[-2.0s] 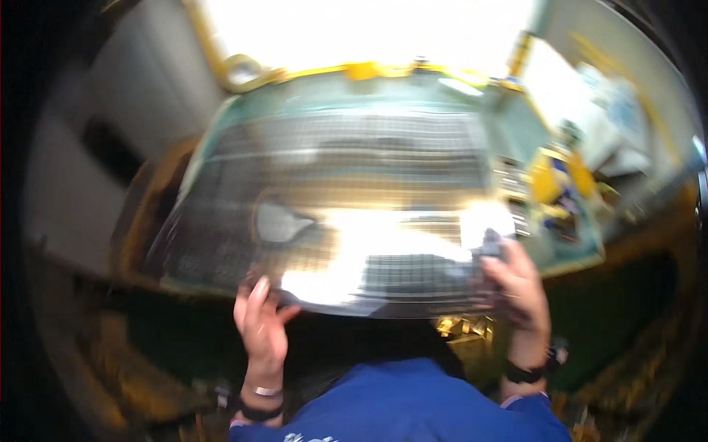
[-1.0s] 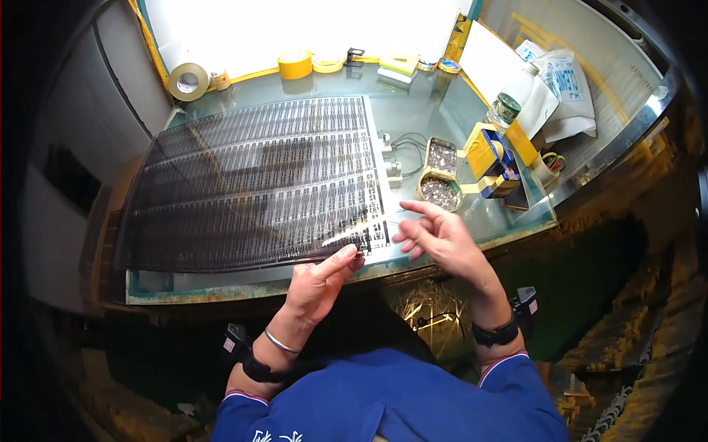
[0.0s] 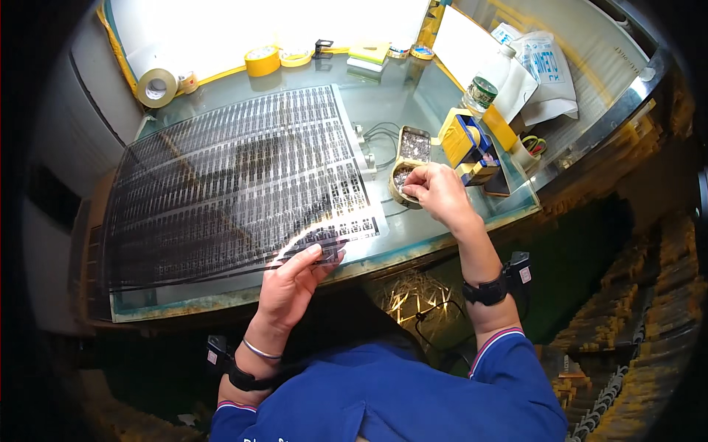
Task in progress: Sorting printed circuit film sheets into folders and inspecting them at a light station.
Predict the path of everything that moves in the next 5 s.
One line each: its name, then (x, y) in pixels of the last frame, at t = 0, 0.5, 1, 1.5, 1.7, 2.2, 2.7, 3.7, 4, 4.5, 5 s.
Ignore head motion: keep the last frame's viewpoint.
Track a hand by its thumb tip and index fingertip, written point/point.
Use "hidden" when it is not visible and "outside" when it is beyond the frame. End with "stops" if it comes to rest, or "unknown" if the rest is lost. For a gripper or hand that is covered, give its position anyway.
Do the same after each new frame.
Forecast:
left hand: (314, 250)/(325, 235) (311, 246)/(329, 233) (310, 245)/(330, 234) (310, 244)/(332, 232) (308, 245)/(332, 232) (308, 244)/(330, 231) (311, 248)/(321, 237) (319, 238)/(329, 233) stops
right hand: (409, 192)/(411, 185) (415, 185)/(413, 176) (419, 182)/(418, 178) (380, 211)/(377, 205) (358, 234)/(357, 225) (363, 244)/(354, 230) (367, 235)/(365, 234) (410, 189)/(415, 183) (417, 179)/(417, 176) (409, 185)/(407, 181) (359, 245)/(352, 237)

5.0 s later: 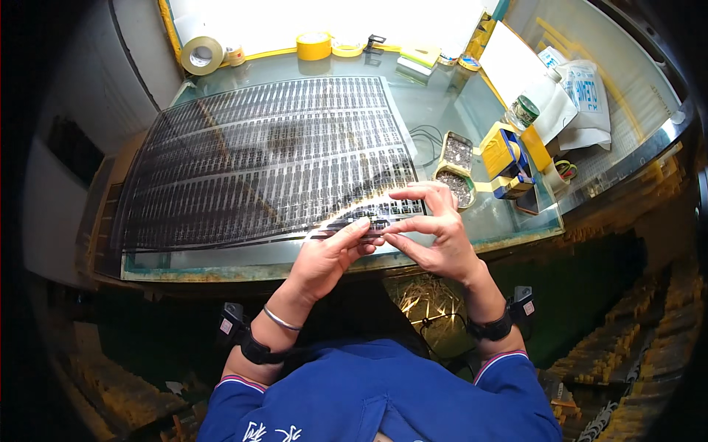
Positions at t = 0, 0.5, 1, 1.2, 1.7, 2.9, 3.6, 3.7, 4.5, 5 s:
stack of transparent printed circuit film sheets: (274, 162) (271, 155) (286, 150) (293, 149) (286, 151) (285, 162) (282, 162) (282, 161) (285, 159) (291, 156)
left hand: (360, 222)/(374, 222) (359, 225)/(371, 224) (350, 223)/(359, 215) (354, 222)/(364, 216) (352, 225)/(361, 217) (355, 224)/(367, 215) (357, 224)/(368, 214) (357, 224)/(368, 214) (355, 224)/(369, 218) (354, 223)/(364, 215)
right hand: (396, 237)/(392, 228) (391, 240)/(391, 235) (398, 243)/(399, 212) (531, 175)/(532, 173) (521, 171)/(522, 176) (414, 224)/(416, 216) unknown

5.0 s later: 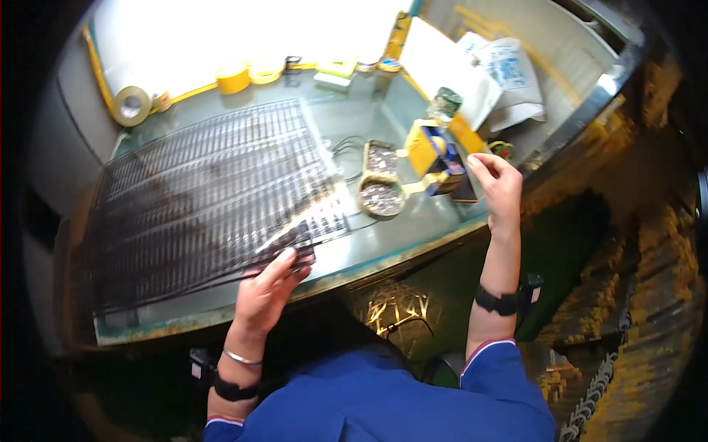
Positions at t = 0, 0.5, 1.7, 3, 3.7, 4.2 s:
stack of transparent printed circuit film sheets: (216, 202) (214, 200) (206, 209) (206, 211) (241, 218) (220, 223)
right hand: (472, 158)/(471, 156) (453, 166)/(457, 170) (322, 264)/(325, 258) (321, 252)/(316, 263) (461, 170)/(439, 194) (319, 248)/(310, 260)

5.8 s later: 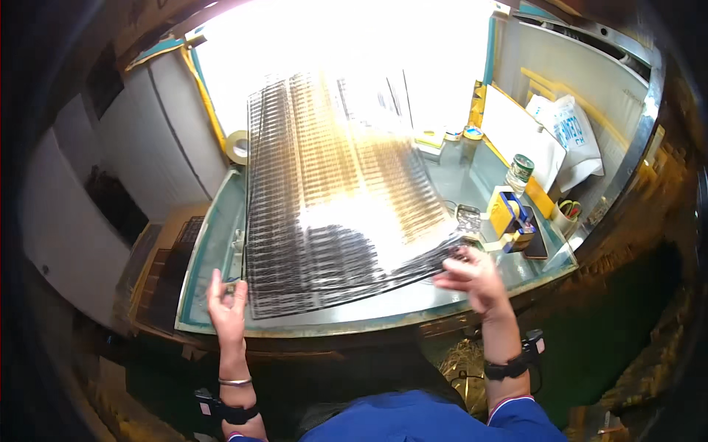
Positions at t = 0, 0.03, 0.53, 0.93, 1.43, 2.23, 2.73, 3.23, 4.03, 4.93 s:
stack of transparent printed circuit film sheets: (337, 197) (338, 198) (346, 212) (346, 214) (341, 217) (337, 222) (336, 219) (335, 218) (343, 212) (332, 222)
left hand: (245, 287)/(232, 276) (234, 280)/(216, 266) (363, 296)/(377, 290) (364, 294)/(376, 290) (364, 292)/(379, 292) (365, 294)/(377, 288) (365, 295)/(377, 288) (364, 295)/(380, 293) (370, 305)/(378, 294) (373, 299)/(382, 290)
right hand: (458, 256)/(455, 249) (442, 269)/(442, 258) (395, 297)/(389, 297) (462, 257)/(462, 249) (467, 250)/(468, 245) (413, 296)/(406, 286) (409, 304)/(403, 295) (409, 292)/(403, 289) (462, 254)/(464, 250) (396, 307)/(393, 302)

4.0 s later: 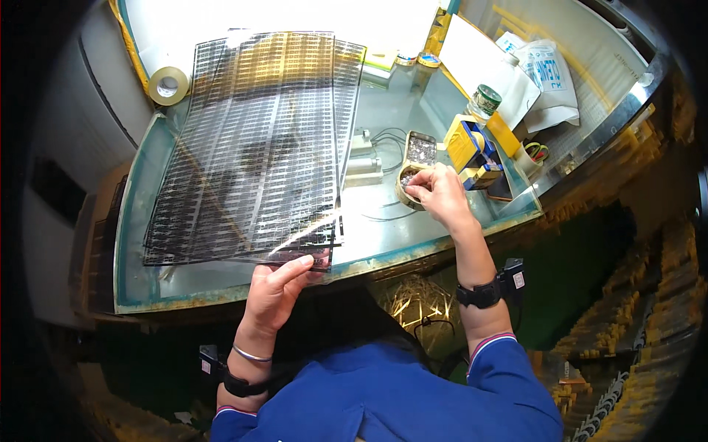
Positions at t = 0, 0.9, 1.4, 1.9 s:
stack of transparent printed circuit film sheets: (262, 146) (248, 160) (250, 160) (259, 144)
right hand: (412, 190)/(414, 185) (336, 262)/(331, 256) (351, 268)/(332, 261) (340, 268)/(331, 263)

